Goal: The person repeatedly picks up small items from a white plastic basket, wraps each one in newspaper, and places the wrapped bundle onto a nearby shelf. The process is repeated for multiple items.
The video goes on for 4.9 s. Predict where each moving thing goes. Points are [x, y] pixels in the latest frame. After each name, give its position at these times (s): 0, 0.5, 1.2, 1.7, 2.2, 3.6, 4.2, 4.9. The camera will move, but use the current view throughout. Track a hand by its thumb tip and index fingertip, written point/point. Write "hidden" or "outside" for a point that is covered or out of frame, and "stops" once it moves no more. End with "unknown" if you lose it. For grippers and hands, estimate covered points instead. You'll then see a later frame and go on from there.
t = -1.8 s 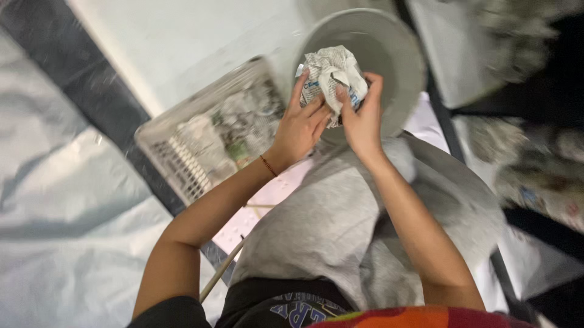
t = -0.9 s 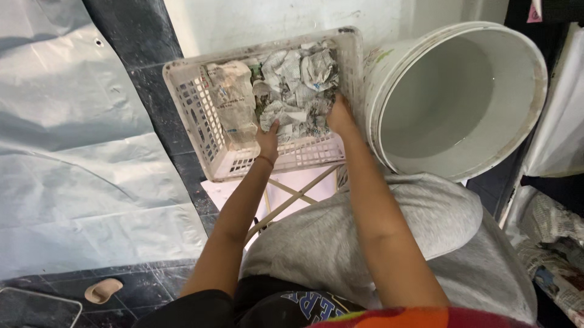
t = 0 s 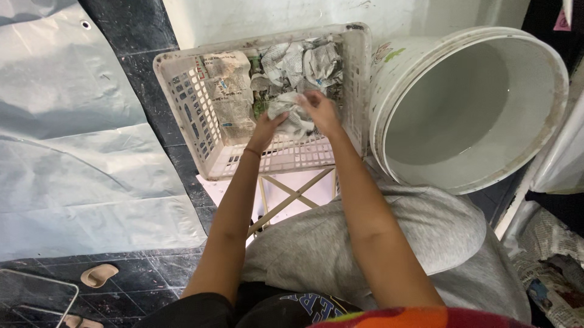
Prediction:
crumpled newspaper bundle with blue print: [292, 113] [312, 98] [312, 99] hidden hidden hidden hidden hidden
crumpled grey newspaper bundle: [283, 64] [283, 64] [286, 60] [296, 91] [301, 94] [311, 103] [335, 110] [335, 110]
round newspaper-wrapped bundle: [322, 64] [322, 64] [322, 64] [322, 64] [322, 64] [320, 58] [323, 67] [327, 52]
left hand: [285, 115]/[285, 108] [273, 92]/[268, 81] [277, 62]/[267, 58] [286, 96]/[270, 84] [295, 103]/[277, 94] [309, 59]/[300, 49] [308, 75]/[292, 60] [323, 53]/[302, 44]
right hand: [298, 100]/[305, 95] [317, 101]/[324, 93] [316, 100]/[332, 91] [314, 96]/[316, 86] [307, 104]/[317, 97] [312, 113]/[325, 101] [332, 80]/[333, 66] [327, 77]/[351, 58]

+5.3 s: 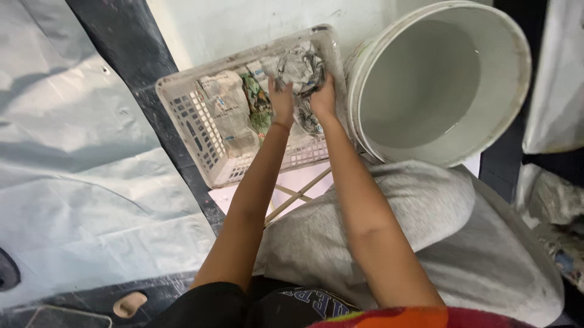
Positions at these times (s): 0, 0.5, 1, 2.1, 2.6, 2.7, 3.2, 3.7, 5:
round newspaper-wrapped bundle: [301, 68] hidden hidden [305, 57] stops
left hand: [292, 84]/[274, 75] [410, 122]/[419, 82] unknown
right hand: [318, 94]/[329, 70] [409, 140]/[418, 101] unknown

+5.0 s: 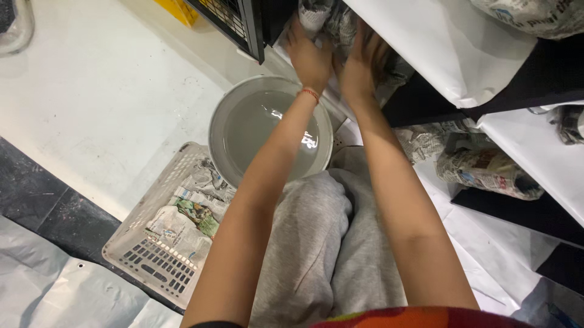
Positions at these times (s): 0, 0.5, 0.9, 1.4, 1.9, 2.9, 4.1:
small newspaper-stuffed glass: [313, 16] [298, 64] [228, 168] [174, 251] [138, 245] stops
left hand: [324, 38]/[294, 15] [316, 77]/[297, 58] [249, 185]/[229, 157] [195, 249]/[171, 240] [148, 237]/[136, 251] [147, 210]/[143, 200] [336, 59]/[332, 54]
right hand: [332, 50]/[365, 13] [333, 64]/[374, 19] [246, 192]/[242, 149] [187, 259]/[168, 238] [182, 257]/[173, 243] [169, 236]/[154, 223] [340, 124]/[357, 86]

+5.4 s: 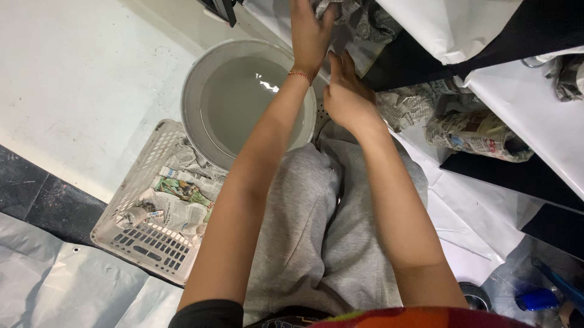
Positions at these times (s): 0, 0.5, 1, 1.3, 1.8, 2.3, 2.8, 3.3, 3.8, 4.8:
round newspaper-wrapped bundle: [187, 157] [187, 157] [187, 157] [187, 157] [187, 157] [177, 174] [183, 171] [184, 173] [196, 178] [177, 161]
newspaper bundle with blue patch: [336, 11] [326, 15] [286, 90] [224, 160] [167, 225] [180, 209] [179, 213] [164, 210] [171, 164] hidden
left hand: [332, 3]/outside outside [274, 94]/[261, 81] [227, 166]/[202, 143] [179, 229]/[163, 221] [178, 215]/[165, 214] [177, 217]/[165, 218] [172, 218]/[154, 213] [153, 183]/[152, 169] [175, 166]/[157, 164]
right hand: [328, 88]/[334, 52] [331, 84]/[336, 51] [333, 91]/[312, 74] [232, 170]/[235, 171] [174, 232]/[160, 215] [186, 178]/[188, 166] [190, 171]/[195, 167] [194, 177]/[190, 175] [202, 181]/[196, 185] [194, 166]/[204, 157]

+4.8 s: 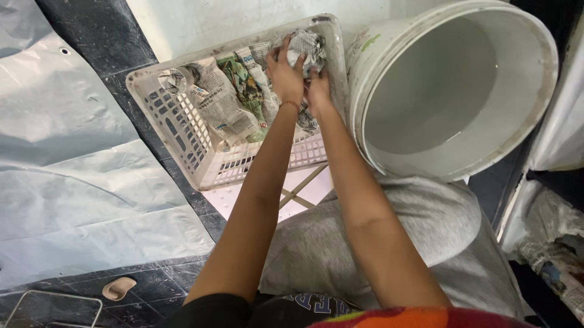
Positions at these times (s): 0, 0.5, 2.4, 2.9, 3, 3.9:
newspaper bundle with yellow patch: hidden hidden outside [516, 125] [422, 129] [304, 26]
left hand: [304, 59]/[288, 37] [296, 59]/[271, 45] outside [459, 119]/[476, 90] [376, 138]/[390, 136] [304, 28]/[292, 12]
right hand: [313, 71]/[322, 67] [318, 73]/[316, 70] outside [542, 168]/[556, 148] [432, 170]/[424, 154] [308, 71]/[307, 39]

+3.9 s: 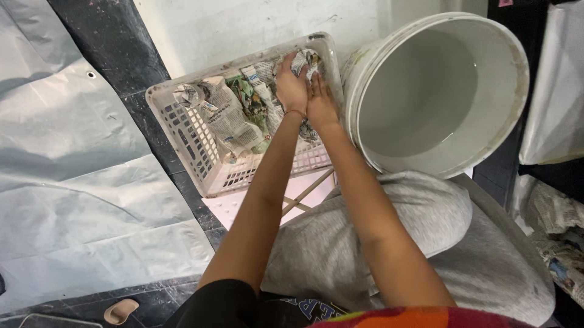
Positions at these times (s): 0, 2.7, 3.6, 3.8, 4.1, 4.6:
newspaper bundle with yellow patch: [306, 66] [297, 76] [297, 76] [297, 76] [301, 72] [297, 78]
newspaper bundle with blue lettering: hidden outside [297, 113] [304, 134] [307, 144] [303, 128]
left hand: [306, 67]/[295, 55] outside [287, 119]/[286, 108] [276, 88]/[281, 80] [302, 71]/[282, 61] [299, 85]/[287, 71]
right hand: [310, 102]/[309, 75] outside [322, 112]/[306, 98] [327, 132]/[323, 133] [325, 137]/[305, 125] [324, 139]/[325, 123]

